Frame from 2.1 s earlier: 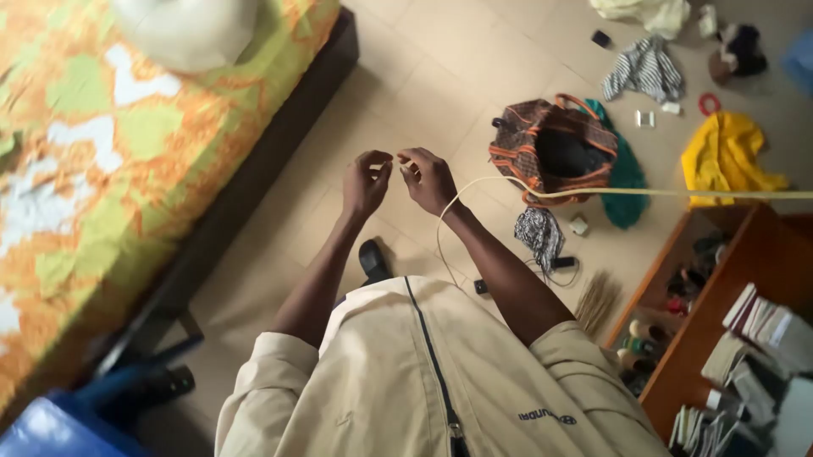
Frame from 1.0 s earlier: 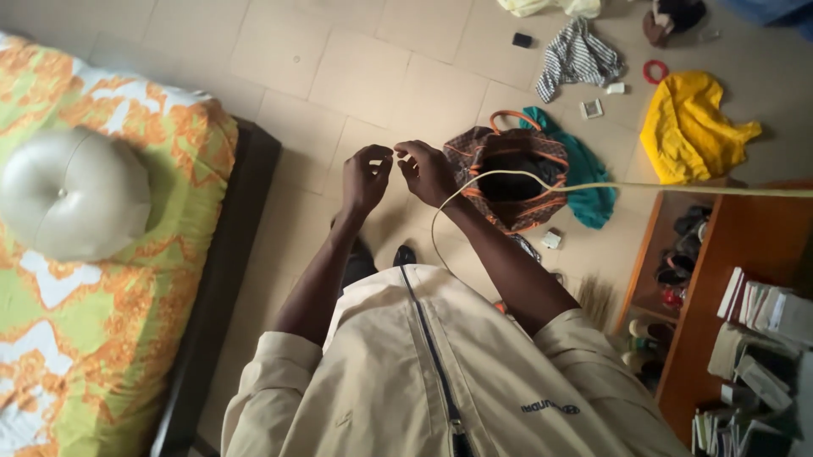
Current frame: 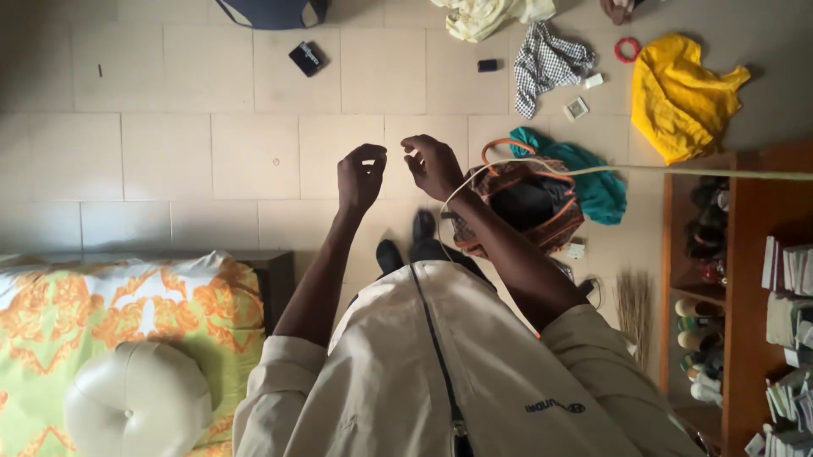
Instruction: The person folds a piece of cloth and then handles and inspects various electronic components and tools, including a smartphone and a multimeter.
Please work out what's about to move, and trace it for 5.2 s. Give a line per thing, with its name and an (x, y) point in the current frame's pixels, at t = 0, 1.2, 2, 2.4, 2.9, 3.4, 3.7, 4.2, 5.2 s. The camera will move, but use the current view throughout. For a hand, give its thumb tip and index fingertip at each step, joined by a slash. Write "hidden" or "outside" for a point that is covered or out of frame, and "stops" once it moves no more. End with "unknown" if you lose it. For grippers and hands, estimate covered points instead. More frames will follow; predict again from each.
black-and-white checkered cloth: (547, 63) (547, 63) (547, 63) (547, 63) (547, 63) (547, 63) (548, 63) (566, 40) outside
left hand: (381, 154)/(385, 150) outside outside outside outside (541, 31)/(541, 29) (532, 53)/(530, 50) (539, 40)/(537, 37) outside
right hand: (406, 159)/(403, 144) outside outside outside outside (549, 62)/(550, 62) (529, 80)/(546, 89) (552, 49)/(554, 56) outside

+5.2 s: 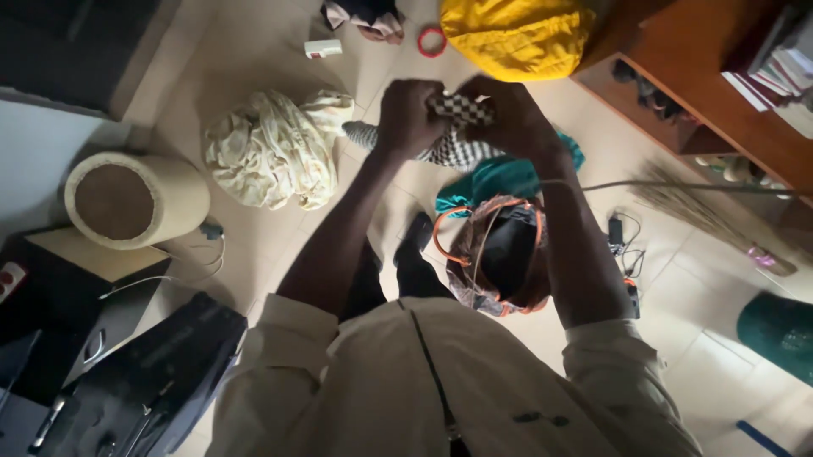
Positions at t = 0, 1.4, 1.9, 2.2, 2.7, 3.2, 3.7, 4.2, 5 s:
black-and-white checkered cloth: (451, 133) (491, 260) (465, 370) (514, 451) outside outside outside outside outside
left hand: (441, 118)/(437, 106) (457, 211)/(462, 181) (521, 372)/(540, 366) (517, 434)/(557, 427) outside (510, 447)/(523, 439) (562, 395)/(577, 402) (570, 343)/(567, 342) (626, 418)/(609, 410)
right hand: (464, 134)/(461, 96) (646, 302)/(650, 319) (510, 413)/(567, 403) outside outside outside outside outside outside

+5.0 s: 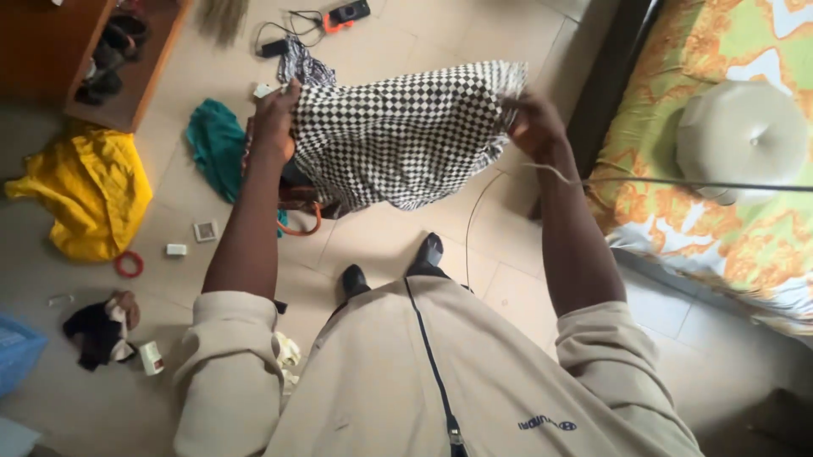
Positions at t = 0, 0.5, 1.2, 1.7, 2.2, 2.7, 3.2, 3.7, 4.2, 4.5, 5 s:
black-and-white checkered cloth: (400, 137) (445, 77) (455, 48) outside outside outside outside outside outside outside outside
left hand: (292, 76)/(298, 90) (323, 50)/(318, 69) (343, 4)/outside outside outside outside outside outside outside outside outside
right hand: (507, 90)/(496, 82) (544, 82)/(546, 80) (582, 35)/(584, 29) outside outside outside outside outside outside outside outside

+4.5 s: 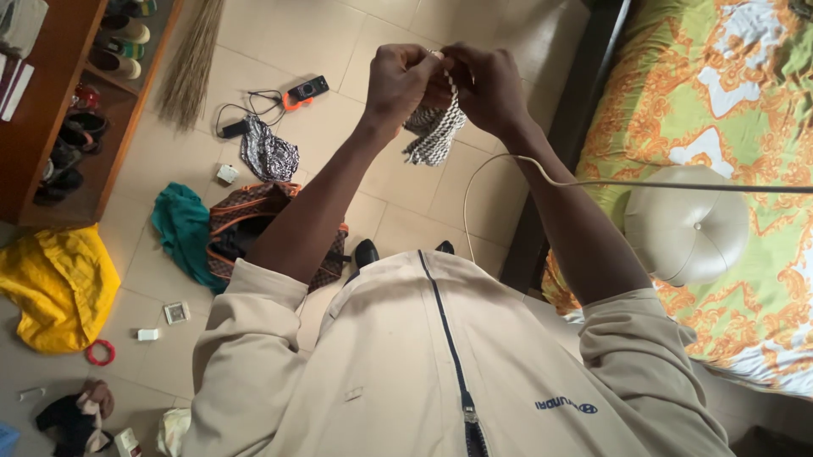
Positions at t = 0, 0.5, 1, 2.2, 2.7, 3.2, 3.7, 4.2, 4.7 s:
black-and-white checkered cloth: (436, 124) (425, 124) (435, 108) (445, 69) (396, 164) (396, 99) (412, 96) (407, 111) (436, 117)
left hand: (438, 54)/(447, 67) (406, 51)/(408, 44) (385, 70)/(365, 70) (337, 9)/(345, 6) (357, 141)/(357, 137) (352, 117)/(348, 110) (364, 107)/(355, 100) (356, 97)/(350, 86) (384, 110)/(362, 56)
right hand: (455, 67)/(442, 54) (443, 74)/(447, 61) (520, 64)/(519, 49) (578, 19)/(581, 10) (431, 125)/(419, 133) (433, 114)/(443, 108) (451, 123)/(496, 68) (452, 117)/(468, 99) (487, 89)/(501, 74)

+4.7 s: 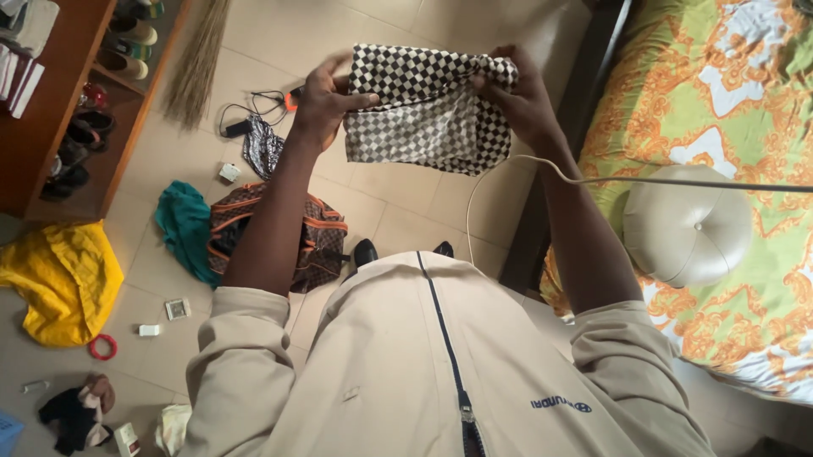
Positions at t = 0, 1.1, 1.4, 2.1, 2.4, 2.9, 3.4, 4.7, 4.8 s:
black-and-white checkered cloth: (426, 107) (458, 29) outside outside outside outside outside outside outside
left hand: (374, 100)/(353, 47) (414, 6)/outside outside outside outside outside outside outside outside
right hand: (474, 77)/(489, 62) (495, 10)/(499, 9) outside outside outside outside outside outside outside

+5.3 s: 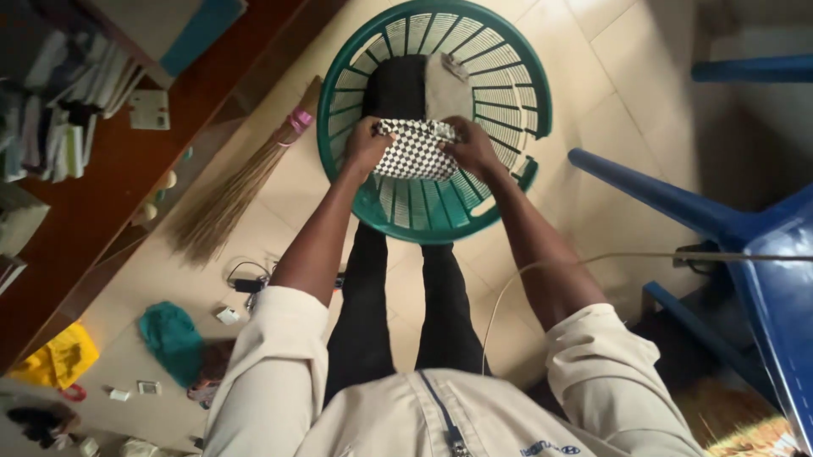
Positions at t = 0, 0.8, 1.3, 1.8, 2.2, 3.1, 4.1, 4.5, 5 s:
black-and-white checkered cloth: (415, 149) (411, 154) (412, 157) (404, 167) (404, 167) (404, 167) hidden hidden hidden
left hand: (394, 139)/(385, 124) (400, 136)/(384, 123) (391, 146)/(391, 143) (400, 182)/(407, 171) (397, 240)/(404, 230) outside outside outside outside
right hand: (439, 148)/(441, 126) (428, 166)/(431, 165) (432, 165)/(432, 150) (440, 190)/(438, 172) (442, 265)/(438, 247) outside outside outside outside

